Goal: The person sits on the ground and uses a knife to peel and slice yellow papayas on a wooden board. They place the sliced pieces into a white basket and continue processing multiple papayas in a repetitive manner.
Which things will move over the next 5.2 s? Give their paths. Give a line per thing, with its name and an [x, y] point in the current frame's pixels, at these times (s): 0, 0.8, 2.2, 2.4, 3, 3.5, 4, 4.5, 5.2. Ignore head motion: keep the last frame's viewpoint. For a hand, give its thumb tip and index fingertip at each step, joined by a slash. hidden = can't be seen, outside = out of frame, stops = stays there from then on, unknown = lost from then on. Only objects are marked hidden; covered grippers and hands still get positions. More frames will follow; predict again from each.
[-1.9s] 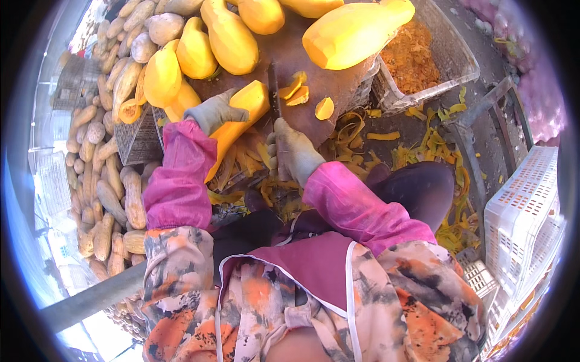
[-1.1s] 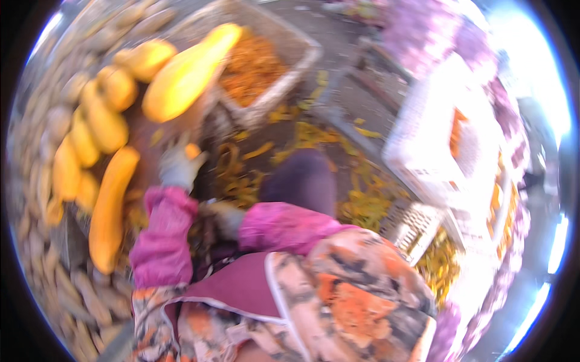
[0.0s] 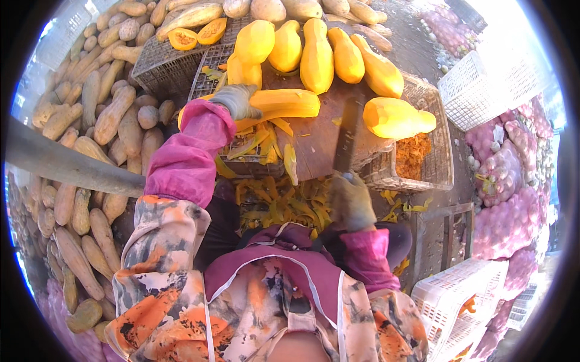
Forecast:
steel cleaver: [347, 136] [437, 83] [294, 93] [372, 54] [269, 111] [289, 136] [313, 164] stops
long peeled papaya: [254, 105] [258, 116] [237, 114] [235, 115] [226, 114] stops
thick papaya chunk: hidden hidden [315, 101] [315, 101] [315, 101] [314, 107] [313, 110] [488, 235] [465, 193]
thick papaya chunk: hidden hidden hidden hidden [328, 131] [354, 144] [382, 159] [450, 218] hidden
left hand: [258, 115]/[252, 91] [278, 128]/[272, 103] [258, 107]/[249, 92] [251, 97]/[247, 94] [249, 94]/[248, 85] [319, 102]/[301, 89] [306, 102]/[291, 84] [464, 189]/[474, 166] [421, 149]/[424, 138]
right hand: [335, 176]/[336, 179] [358, 151]/[351, 145] [307, 124]/[306, 136] [309, 137]/[301, 130] [282, 145]/[289, 147] [311, 136]/[323, 112] [408, 168]/[395, 146] [454, 225]/[463, 206] [464, 343]/[474, 333]

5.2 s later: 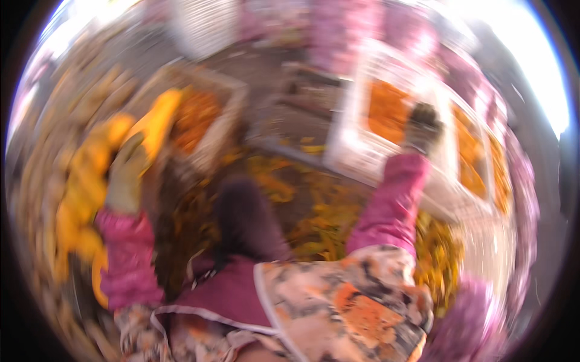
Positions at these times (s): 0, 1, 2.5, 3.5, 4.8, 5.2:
steel cleaver: [134, 244] [134, 244] [92, 219] [78, 226] [96, 234] [106, 239]
long peeled papaya: [100, 281] [100, 270] [117, 266] [92, 265] [94, 257] [93, 260]
left hand: [141, 150]/[142, 136] [80, 266]/[75, 259] [102, 289]/[111, 285] [95, 251]/[76, 242] [97, 247]/[82, 251] [87, 245]/[78, 245]
right hand: [442, 121]/[434, 106] [109, 190]/[101, 175] [121, 243]/[123, 241] [119, 245]/[119, 240] [120, 247]/[125, 244] [152, 262]/[155, 261]

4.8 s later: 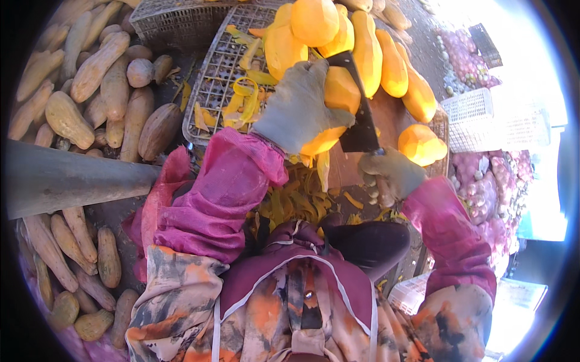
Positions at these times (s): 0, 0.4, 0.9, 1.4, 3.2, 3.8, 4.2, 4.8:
steel cleaver: [357, 107] [339, 115] [322, 124] [365, 118] [375, 118] [368, 118] [370, 121] [360, 128]
long peeled papaya: [314, 20] [314, 20] [314, 20] [314, 20] [314, 20] [319, 24] [341, 74] [319, 117]
papaya half with seeds: hidden hidden [242, 143] [222, 27] hidden hidden outside outside
papaya half with seeds: hidden hidden [334, 98] [334, 98] outside outside stops
left hand: [348, 114]/[322, 70] [367, 110]/[347, 74] [201, 129]/[207, 126] [177, 54]/[190, 44] outside [327, 15]/[313, 1] [331, 101]/[324, 65] [321, 100]/[296, 64]
right hand: [364, 166]/[368, 173] [316, 182]/[321, 187] [328, 171]/[326, 166] [344, 159]/[344, 159] [350, 154]/[347, 158] [343, 152]/[342, 155] [342, 156]/[343, 157] [323, 153]/[325, 144]

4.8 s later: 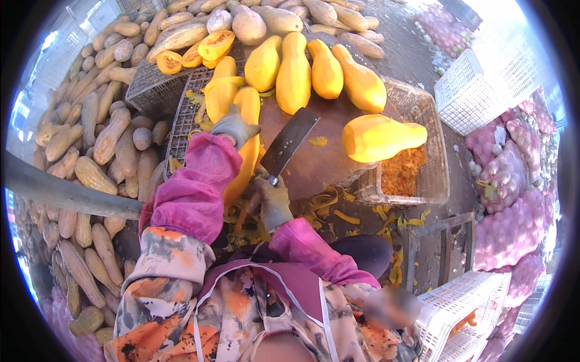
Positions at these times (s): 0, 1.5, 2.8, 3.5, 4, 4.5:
steel cleaver: [290, 142] [311, 158] [294, 153] [326, 93] hidden hidden
long peeled papaya: [242, 145] [248, 159] [251, 136] [234, 142] [219, 139] [224, 143]
short papaya chunk: hidden hidden hidden [311, 143] [311, 143] [295, 133]
left hand: [258, 129]/[232, 107] [282, 176]/[282, 151] [258, 148]/[256, 118] [240, 122]/[238, 122] [279, 126]/[276, 112] [288, 141]/[293, 113]
right hand: [258, 174]/[263, 167] [310, 189]/[304, 202] [290, 185]/[287, 192] [274, 161]/[271, 169] [259, 164]/[265, 163] [297, 144]/[308, 122]

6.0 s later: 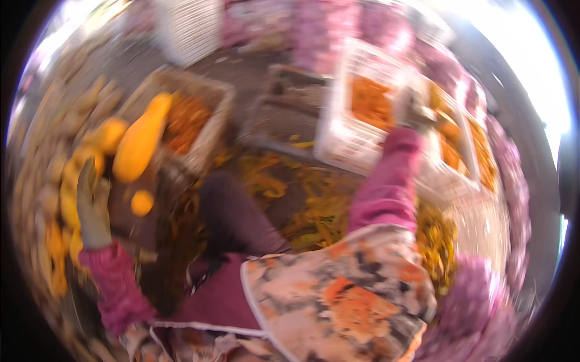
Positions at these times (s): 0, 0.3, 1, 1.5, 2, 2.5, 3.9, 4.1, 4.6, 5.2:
steel cleaver: hidden [142, 242] [88, 193] [114, 227] [79, 250] [91, 246] [132, 190] [144, 189] [148, 195] [140, 195]
long peeled papaya: [99, 268] [99, 268] [98, 269] [82, 290] [84, 290] [87, 289] hidden hidden hidden hidden
papaya half with seeds: hidden hidden hidden hidden hidden hidden [78, 289] [57, 264] [52, 249] [52, 249]
papaya half with seeds: hidden hidden hidden hidden hidden hidden [103, 244] [103, 244] [103, 244] [110, 256]
left hand: [103, 179]/[90, 158] [70, 276]/[68, 274] [99, 279]/[109, 274] [92, 260]/[75, 257] [99, 266]/[81, 266] [99, 263]/[83, 268] [93, 314]/[90, 307] [60, 271]/[62, 275] [93, 234]/[82, 216] [114, 236]/[111, 229]
right hand: [439, 105]/[424, 91] [229, 141]/[227, 135] [110, 235]/[108, 230] [120, 258]/[118, 251] [103, 263]/[106, 255] [105, 258]/[109, 255] [145, 225]/[148, 221] [159, 224]/[159, 221] [161, 229]/[160, 228] [151, 226]/[154, 225]

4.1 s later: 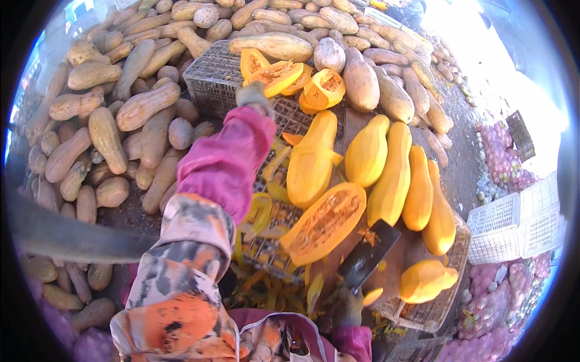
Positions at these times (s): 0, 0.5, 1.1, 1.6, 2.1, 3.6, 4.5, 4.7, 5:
steel cleaver: [370, 253] [362, 257] [364, 250] [363, 250] [367, 261] [339, 273] [356, 252] [353, 248] [358, 256]
long peeled papaya: [312, 160] [312, 160] [312, 160] [312, 160] [312, 160] [305, 265] [313, 269] [308, 269] [310, 245]
papaya half with seeds: [275, 78] [297, 74] stops
papaya half with seeds: [324, 224] [324, 224] [311, 243] [307, 236] [264, 66] [299, 95] stops
left hand: [266, 82]/[259, 81] [334, 197]/[355, 173] [327, 224]/[330, 209] [277, 231]/[284, 219] [253, 100]/[252, 91] [311, 263]/[329, 239] [322, 278]/[333, 247] [318, 278]/[329, 249] [316, 247]/[338, 228]
right hand: [337, 292]/[338, 285] [332, 294]/[332, 289] [337, 286]/[335, 282] [332, 287]/[331, 284] [348, 293]/[344, 291] [326, 313]/[332, 307] [356, 299]/[343, 307] [364, 280]/[345, 292] [349, 299]/[336, 306]

